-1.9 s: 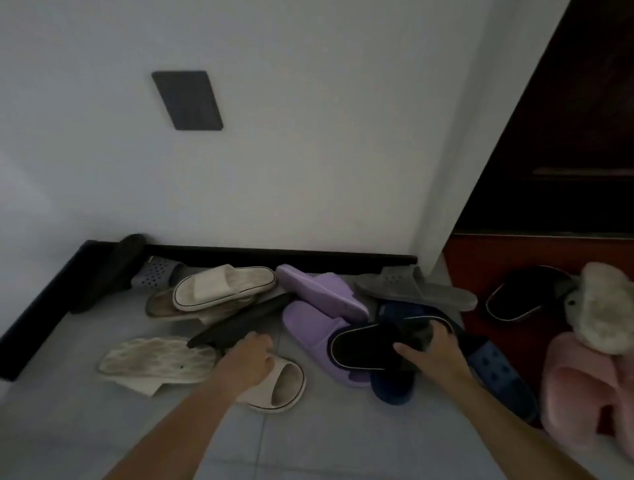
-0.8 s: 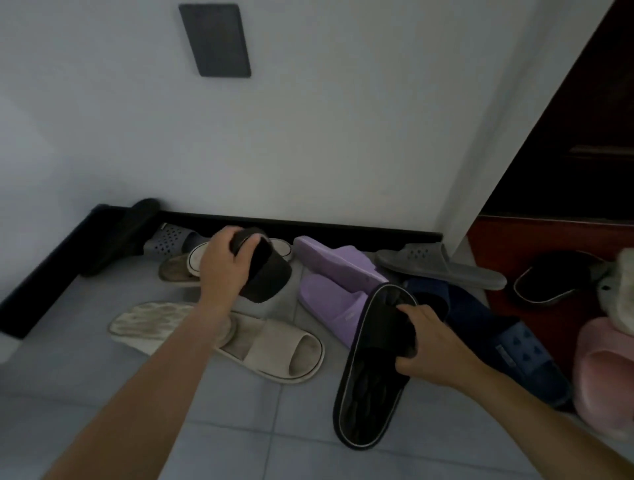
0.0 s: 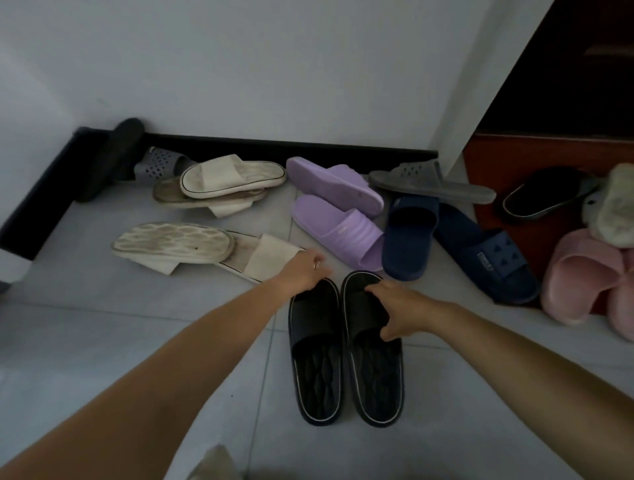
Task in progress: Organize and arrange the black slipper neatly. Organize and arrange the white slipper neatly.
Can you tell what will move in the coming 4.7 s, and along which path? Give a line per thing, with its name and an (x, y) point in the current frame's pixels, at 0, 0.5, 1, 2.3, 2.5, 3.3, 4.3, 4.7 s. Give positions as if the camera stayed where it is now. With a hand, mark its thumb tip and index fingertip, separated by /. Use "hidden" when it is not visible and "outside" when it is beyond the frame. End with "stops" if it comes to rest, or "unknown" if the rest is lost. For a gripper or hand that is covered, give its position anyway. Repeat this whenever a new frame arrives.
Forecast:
black slipper with white trim: (373, 348) (369, 356) (370, 369) (44, 438) (52, 406) stops
black slipper with white trim: (316, 351) (316, 354) (307, 368) (0, 407) outside outside stops
white quilted slipper: (172, 244) (172, 244) (172, 244) (172, 244) (172, 244) (173, 244) (149, 202) (171, 250)
white quilted slipper: (232, 176) (232, 176) (232, 176) (232, 176) (232, 176) (232, 176) (245, 183) (259, 174)
left hand: (331, 267)/(323, 262) (337, 313)/(336, 287) (365, 323)/(340, 321) outside outside (151, 238)/(115, 249) (137, 191)/(118, 179) (196, 293)/(199, 272)
right hand: (379, 336)/(365, 282) (374, 334)/(361, 291) (379, 319)/(362, 306) (22, 415)/(24, 381) (60, 388)/(59, 359) (238, 251)/(241, 237) (240, 183)/(243, 185) (262, 174)/(263, 185)

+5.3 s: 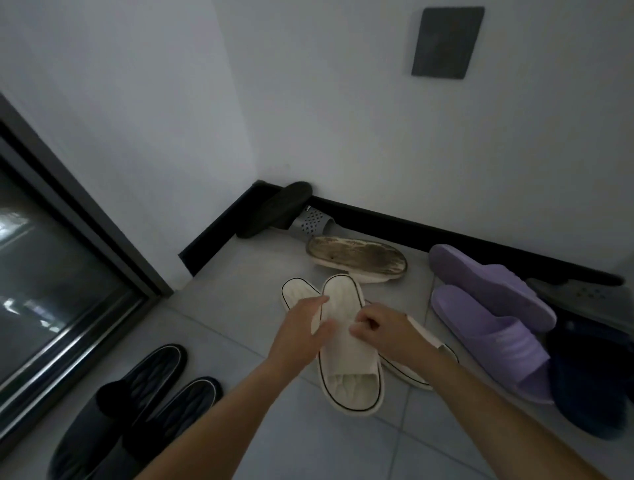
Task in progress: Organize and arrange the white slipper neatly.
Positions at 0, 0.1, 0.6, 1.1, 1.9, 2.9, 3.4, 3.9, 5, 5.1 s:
white quilted slipper: (301, 302) (301, 302) (311, 323) (312, 353) outside outside stops
white quilted slipper: (349, 344) (332, 346) (252, 342) (270, 371) (208, 473) hidden hidden hidden hidden hidden
worn off-white slipper: (418, 354) (418, 354) (418, 354) (418, 354) (418, 354) (398, 345) (392, 349) (404, 361) (427, 382) (427, 382)
left hand: (332, 317)/(326, 297) (343, 328)/(343, 311) (267, 338)/(257, 337) (304, 360)/(299, 341) outside (379, 323)/(370, 307) (347, 276)/(352, 256) (339, 268)/(344, 254) (339, 274)/(337, 258) (341, 267)/(340, 257)
right hand: (351, 327)/(362, 331) (334, 333)/(344, 337) (296, 308)/(293, 288) (302, 358)/(308, 354) outside (413, 323)/(409, 308) (398, 331)/(388, 328) (414, 349)/(409, 347) (424, 376)/(427, 373) (423, 374)/(425, 371)

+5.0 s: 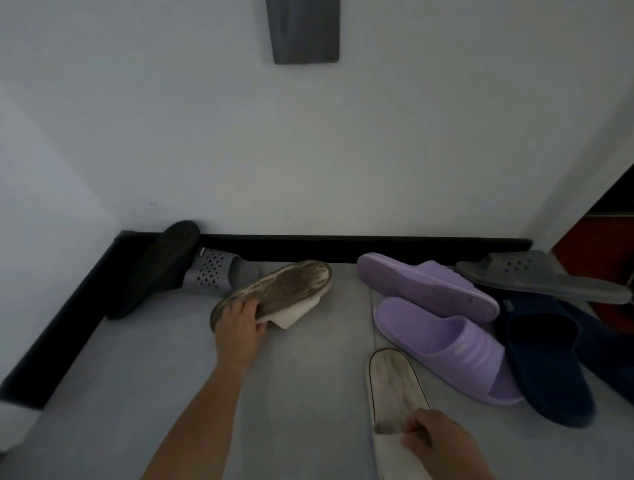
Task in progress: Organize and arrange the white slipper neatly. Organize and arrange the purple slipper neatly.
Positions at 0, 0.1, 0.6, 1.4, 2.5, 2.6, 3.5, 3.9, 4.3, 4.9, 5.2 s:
worn off-white slipper: (400, 428) (400, 427) (425, 459) outside outside outside outside outside stops
worn off-white slipper: (272, 295) (275, 291) (324, 411) outside outside outside outside outside stops
purple slipper: (450, 349) (450, 349) (450, 349) (450, 349) (450, 349) (450, 349) (450, 349) (450, 349) (452, 350) (441, 362) (444, 367)
purple slipper: (428, 286) (428, 286) (428, 286) (428, 286) (428, 286) (428, 286) (428, 286) (428, 286) (428, 286) (429, 289) (415, 297)
left hand: (263, 326)/(256, 305) (263, 317)/(257, 304) (306, 428)/(309, 434) outside outside outside outside (437, 416)/(415, 379) (471, 351)/(446, 329) (460, 338)/(446, 346) (429, 342)/(420, 349)
right hand: (397, 435)/(400, 428) (396, 431)/(397, 427) (428, 446)/(439, 455) outside outside outside outside (483, 431)/(485, 421) (506, 356)/(505, 344) (473, 288)/(471, 268) (450, 304)/(444, 290)

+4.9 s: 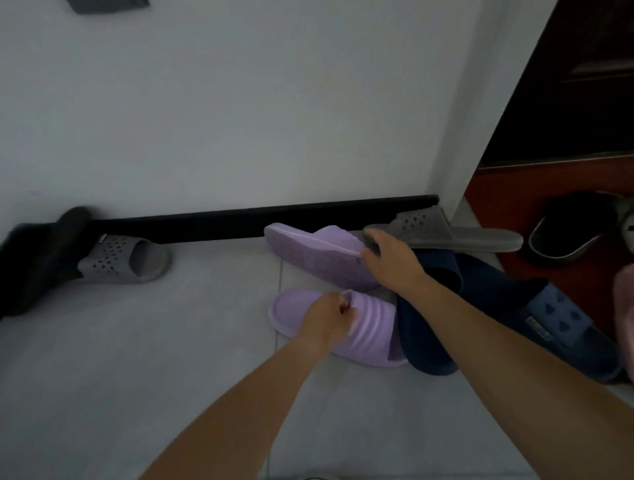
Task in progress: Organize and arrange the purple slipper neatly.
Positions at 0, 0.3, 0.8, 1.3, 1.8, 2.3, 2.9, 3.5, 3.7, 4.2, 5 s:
purple slipper: (342, 326) (340, 331) (316, 360) (243, 365) (238, 360) (235, 360) (338, 430) outside outside stops
purple slipper: (325, 254) (308, 264) (302, 280) (276, 295) (273, 293) (259, 311) (407, 436) outside outside stops
left hand: (350, 301)/(343, 310) (318, 307)/(313, 315) (311, 349)/(299, 363) (222, 356)/(224, 349) (257, 343)/(247, 323) (250, 339)/(251, 322) (363, 376)/(368, 356) outside outside (487, 426)/(459, 398) outside
right hand: (363, 249)/(367, 230) (341, 268)/(340, 254) (334, 298)/(335, 289) (306, 297)/(302, 295) (274, 321)/(269, 275) (267, 305)/(267, 294) (374, 406)/(405, 396) outside outside (496, 453)/(501, 436) outside

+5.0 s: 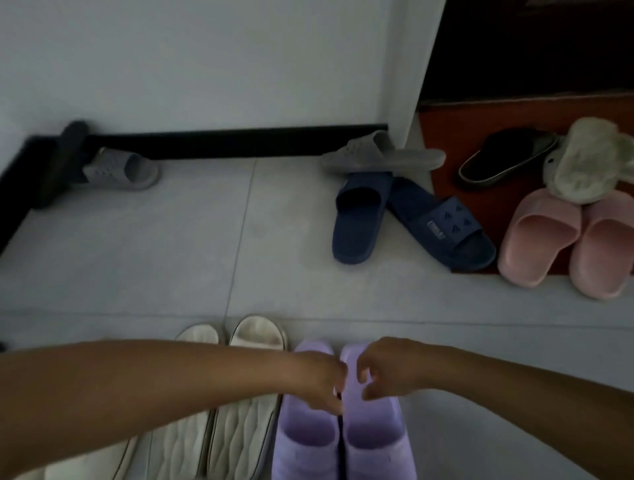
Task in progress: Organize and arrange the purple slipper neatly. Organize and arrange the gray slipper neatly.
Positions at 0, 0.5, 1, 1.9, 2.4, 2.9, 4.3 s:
purple slipper: (308, 421) (297, 426) (150, 244) (132, 279) stops
purple slipper: (376, 421) (370, 413) (214, 249) (203, 262) stops
gray perforated slipper: (381, 156) (381, 156) (381, 156) (381, 156) (387, 154) (242, 208) (52, 229)
left hand: (343, 400)/(331, 391) (320, 415)/(315, 412) (176, 240)/(185, 237) (296, 195)/(298, 177) (311, 178)/(301, 165) (209, 181)/(180, 189) (13, 218)/(22, 234)
right hand: (358, 389)/(355, 373) (370, 422)/(362, 403) (194, 252)/(194, 233) (346, 193)/(344, 175) (363, 153)/(371, 148) (242, 207)/(241, 208) (111, 168)/(127, 172)

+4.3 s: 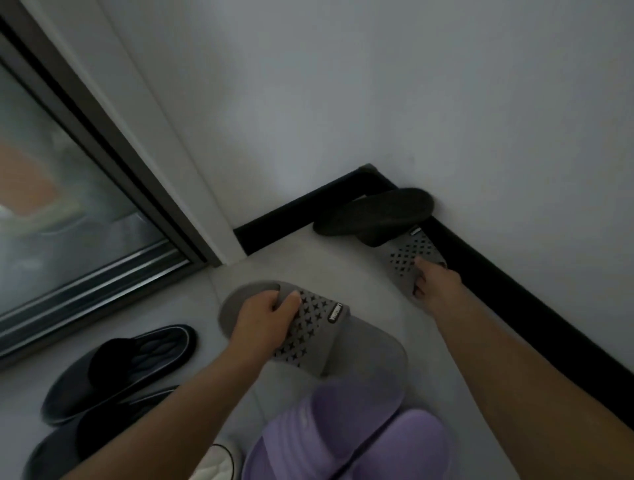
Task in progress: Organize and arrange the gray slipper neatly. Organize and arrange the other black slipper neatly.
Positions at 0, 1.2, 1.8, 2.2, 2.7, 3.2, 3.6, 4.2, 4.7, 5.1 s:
gray perforated slipper: (312, 338) outside outside outside hidden hidden hidden hidden hidden hidden
gray perforated slipper: (411, 259) (141, 454) outside outside hidden hidden hidden hidden hidden hidden
black slipper with white trim: (373, 214) (373, 214) (373, 214) (373, 214) (373, 214) (373, 214) (375, 258) (378, 380) outside hidden
left hand: (294, 288)/(286, 313) (97, 399)/(81, 407) outside outside (232, 314)/(229, 304) (366, 288)/(361, 284) (354, 297)/(337, 278) (453, 389)/(436, 387) unknown
right hand: (406, 259)/(413, 267) (118, 368)/(173, 368) outside outside (306, 323)/(314, 290) (396, 287)/(422, 279) (392, 246)/(389, 258) (476, 450)/(472, 455) unknown

